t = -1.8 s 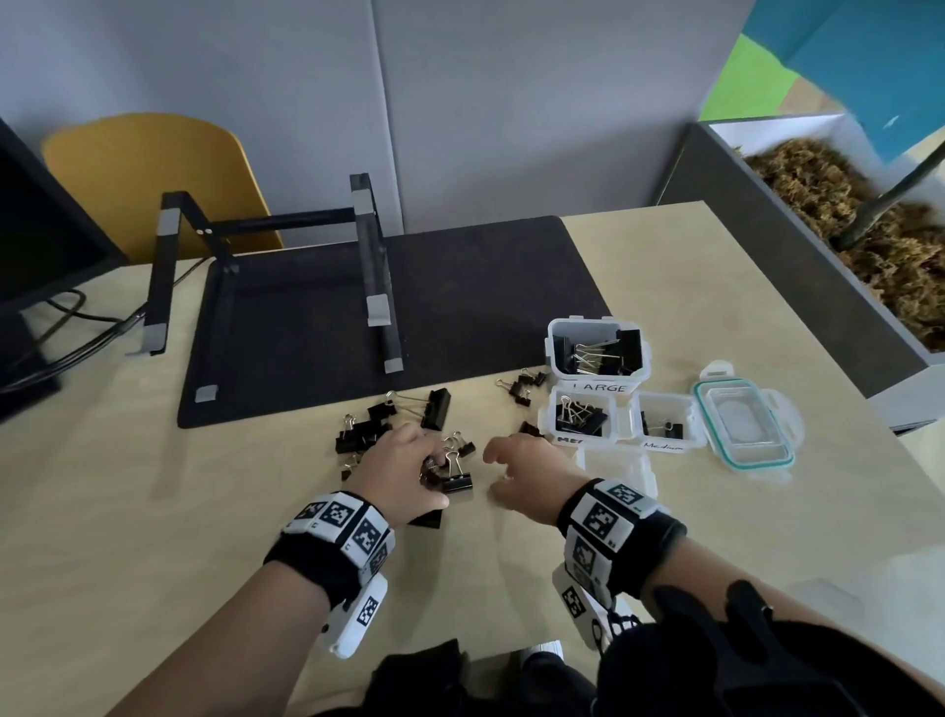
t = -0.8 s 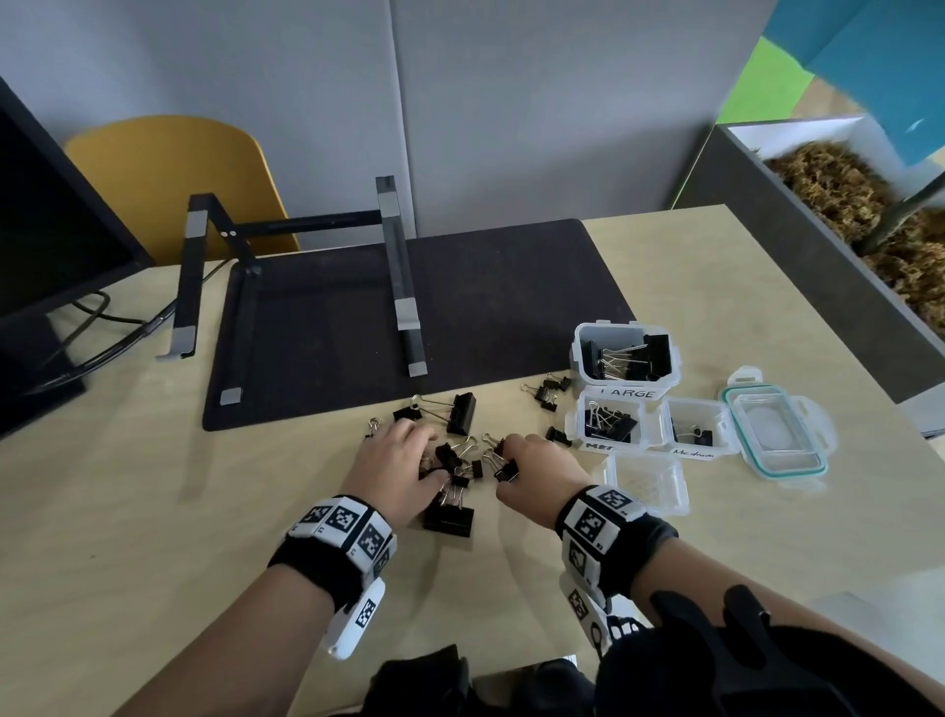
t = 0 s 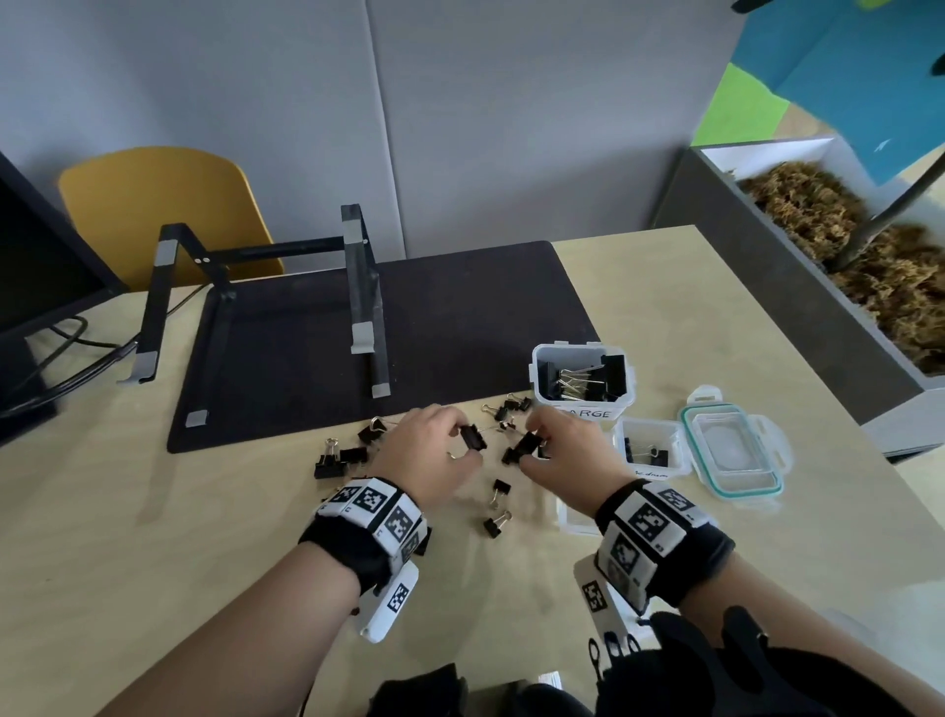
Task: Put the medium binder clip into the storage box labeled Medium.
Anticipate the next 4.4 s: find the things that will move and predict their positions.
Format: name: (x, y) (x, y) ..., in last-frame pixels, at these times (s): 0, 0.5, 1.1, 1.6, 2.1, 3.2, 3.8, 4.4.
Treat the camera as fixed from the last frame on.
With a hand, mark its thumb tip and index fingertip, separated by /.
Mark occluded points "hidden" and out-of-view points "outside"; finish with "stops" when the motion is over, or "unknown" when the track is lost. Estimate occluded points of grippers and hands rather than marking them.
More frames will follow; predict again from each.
medium black binder clip: (527, 444) (671, 444) (659, 449) (659, 449) (659, 449) (659, 449) hidden hidden
medium black binder clip: (472, 438) (587, 420) (639, 444) hidden hidden hidden hidden hidden
medium black binder clip: hidden (388, 457) (388, 457) (388, 457) (388, 457) (444, 434) (665, 430) (661, 450)
medium black binder clip: hidden (359, 454) (359, 454) (359, 454) hidden (394, 418) (555, 417) (639, 429)
left hand: (475, 448)/(470, 427) (593, 431)/(587, 406) (645, 440)/(644, 435) (553, 441)/(553, 424) (375, 470)/(380, 444) (398, 417)/(409, 410) (561, 414)/(570, 402) (648, 428)/(646, 413)
right hand: (523, 450)/(525, 426) (675, 445)/(672, 432) (678, 445)/(664, 429) (611, 441)/(600, 427) (463, 478)/(456, 468) (449, 444)/(445, 419) (673, 444)/(660, 418) (676, 448)/(661, 428)

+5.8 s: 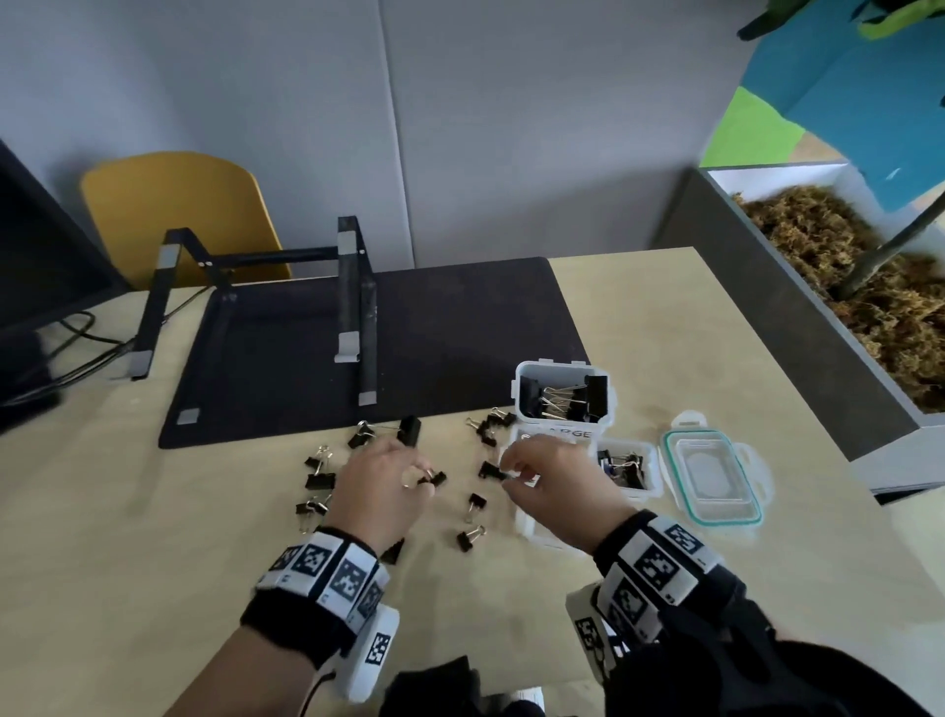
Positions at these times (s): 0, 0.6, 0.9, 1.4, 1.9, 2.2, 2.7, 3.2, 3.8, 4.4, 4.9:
medium black binder clip: hidden (350, 480) (353, 477) (340, 479) (413, 452) (496, 443) (562, 451) (613, 457) (614, 457) (610, 461) hidden
medium black binder clip: (359, 438) (359, 438) (362, 442) (382, 448) (478, 415) (579, 411) (651, 457) (642, 460) (637, 463) (629, 471) (620, 465)
left hand: (431, 480)/(432, 463) (339, 489)/(350, 459) (353, 482)/(363, 457) (350, 478)/(350, 463) (422, 460)/(422, 434) (505, 449)/(511, 421) (576, 454)/(577, 431) (620, 459)/(624, 437) (618, 451)/(620, 443) (601, 453)/(607, 450) (590, 465)/(595, 438)
right hand: (508, 477)/(499, 468) (385, 471)/(373, 449) (384, 469)/(368, 451) (390, 452)/(383, 442) (458, 416)/(463, 410) (584, 419)/(571, 416) (653, 449)/(650, 438) (657, 458)/(647, 450) (648, 456)/(643, 457) (647, 460)/(641, 468) (638, 463)/(642, 458)

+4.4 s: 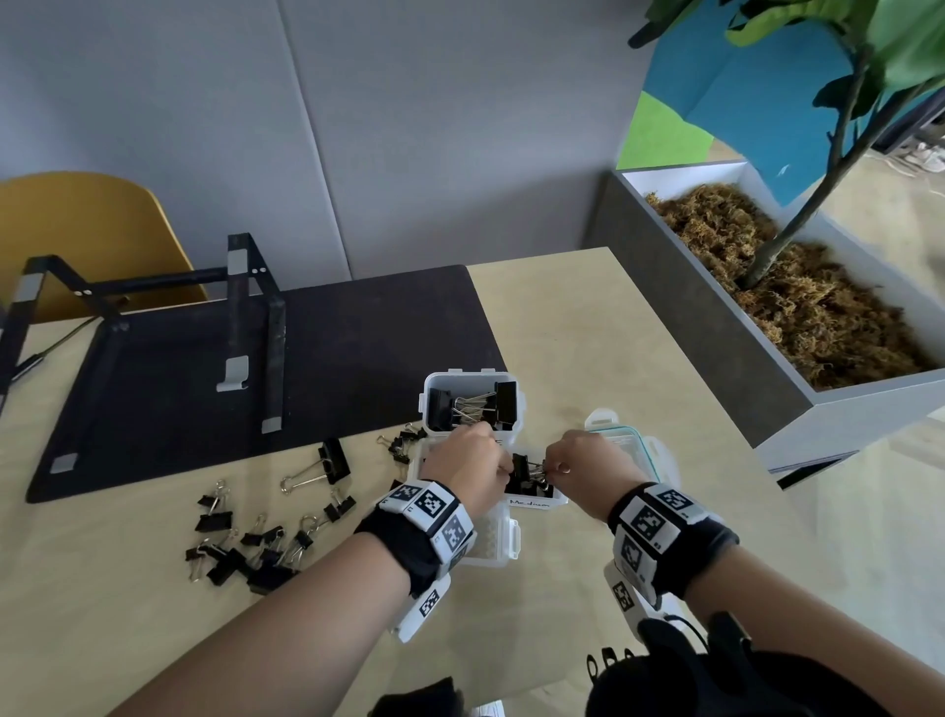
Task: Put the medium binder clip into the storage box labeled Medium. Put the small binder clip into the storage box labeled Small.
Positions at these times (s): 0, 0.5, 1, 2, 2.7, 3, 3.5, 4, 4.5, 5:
medium black binder clip: (214, 520) (214, 520) (214, 520) (213, 511) (171, 525) (195, 509) (298, 482) (400, 467) (437, 464) (442, 465)
medium black binder clip: (226, 568) (226, 568) (226, 568) (226, 568) (223, 561) (253, 535) (426, 465) (463, 459) (463, 469) (458, 468)
left hand: (507, 461)/(515, 458) (493, 475)/(501, 447) (327, 505)/(335, 484) (222, 517)/(213, 493) (187, 526)/(181, 507) (200, 515)/(199, 493) (302, 487)/(306, 462) (405, 470)/(410, 450) (446, 465)/(445, 443) (434, 463)/(446, 448)
right hand: (553, 464)/(550, 472) (543, 468)/(545, 463) (438, 509)/(441, 499) (369, 532)/(375, 511) (207, 576)/(237, 541) (232, 550)/(255, 526) (413, 477)/(424, 467) (463, 467)/(470, 448) (471, 462)/(468, 451) (470, 455)/(460, 456)

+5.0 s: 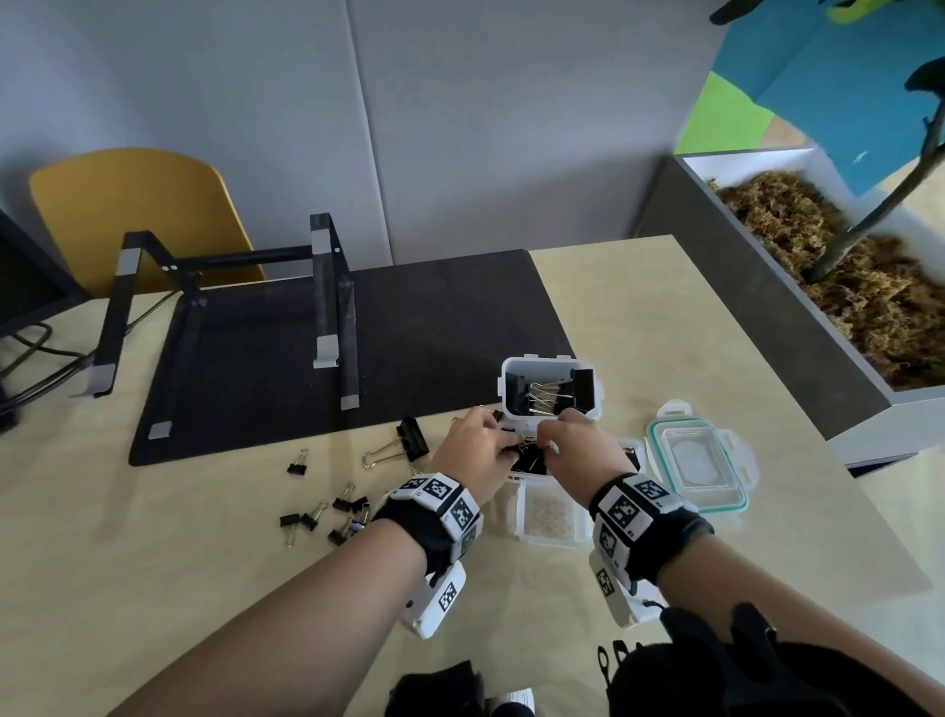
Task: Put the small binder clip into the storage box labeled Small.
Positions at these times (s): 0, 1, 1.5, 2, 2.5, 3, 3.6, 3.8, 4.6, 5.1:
large black binder clip: (412, 438) (421, 441) (454, 390) (531, 360) (541, 363) (546, 370) (553, 373) (556, 373) (558, 381) (540, 372)
left hand: (515, 446)/(524, 432) (420, 457)/(423, 436) (464, 396)/(450, 405) (536, 363)/(528, 356) (545, 354)/(542, 354) (538, 368)/(528, 363) (547, 361)/(549, 366) (547, 357)/(542, 370) (549, 395)/(567, 371) (442, 425)/(454, 414)
right hand: (553, 440)/(539, 440) (498, 494)/(492, 484) (562, 430)/(559, 418) (588, 410)/(570, 411) (588, 407)/(570, 410) (587, 406)/(568, 411) (556, 419)/(551, 423) (558, 416)/(555, 424) (561, 417)/(537, 408) (507, 439)/(497, 428)

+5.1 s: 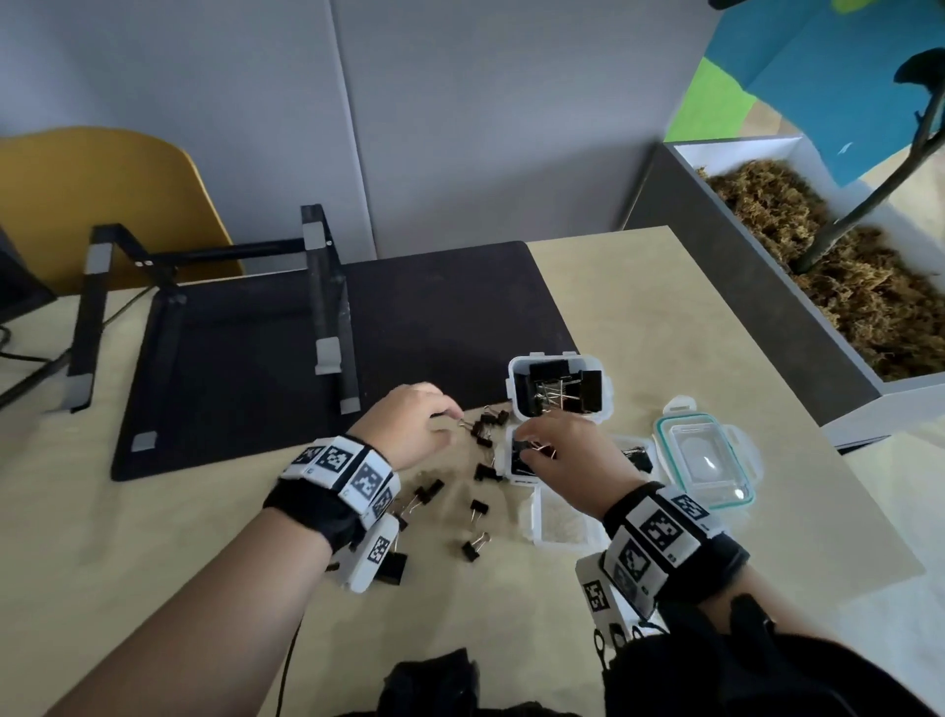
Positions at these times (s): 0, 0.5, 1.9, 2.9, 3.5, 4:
large black binder clip: (390, 568) (390, 568) (549, 438) (572, 398) (576, 399) (561, 396)
left hand: (454, 430)/(465, 418) (331, 532)/(347, 502) (427, 492)/(432, 455) (517, 405)/(519, 384) (529, 391)/(527, 367) (558, 404)/(557, 373)
right hand: (525, 444)/(512, 432) (404, 558)/(398, 533) (558, 436)/(552, 431) (597, 395)/(596, 388) (600, 395)/(602, 392) (586, 403)/(573, 398)

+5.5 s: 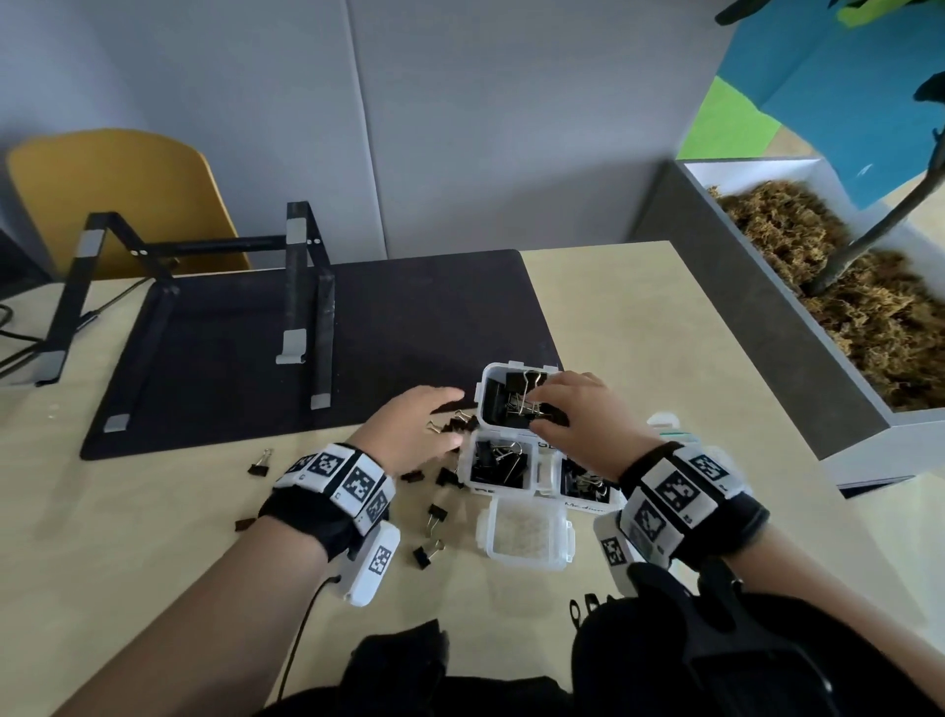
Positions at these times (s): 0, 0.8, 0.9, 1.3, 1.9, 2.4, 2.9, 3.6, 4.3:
small black binder clip: hidden (378, 521) (380, 520) (387, 521) (396, 515) (445, 492) (505, 539) stops
small black binder clip: (422, 557) (423, 556) (425, 560) (425, 571) (431, 560) (484, 545) (535, 531) stops
left hand: (457, 431)/(463, 388) (375, 531)/(395, 496) (379, 529)/(397, 500) (397, 524)/(401, 509) (400, 522)/(407, 517) (439, 494)/(451, 487) (490, 497)/(501, 487) (434, 517)/(441, 521) (435, 477)/(445, 459)
right hand: (530, 415)/(521, 392) (430, 566)/(425, 544) (427, 563)/(426, 548) (420, 577)/(430, 557) (426, 566)/(429, 547) (511, 525)/(515, 501) (522, 568)/(533, 477) (516, 565)/(533, 485) (517, 563)/(534, 485)

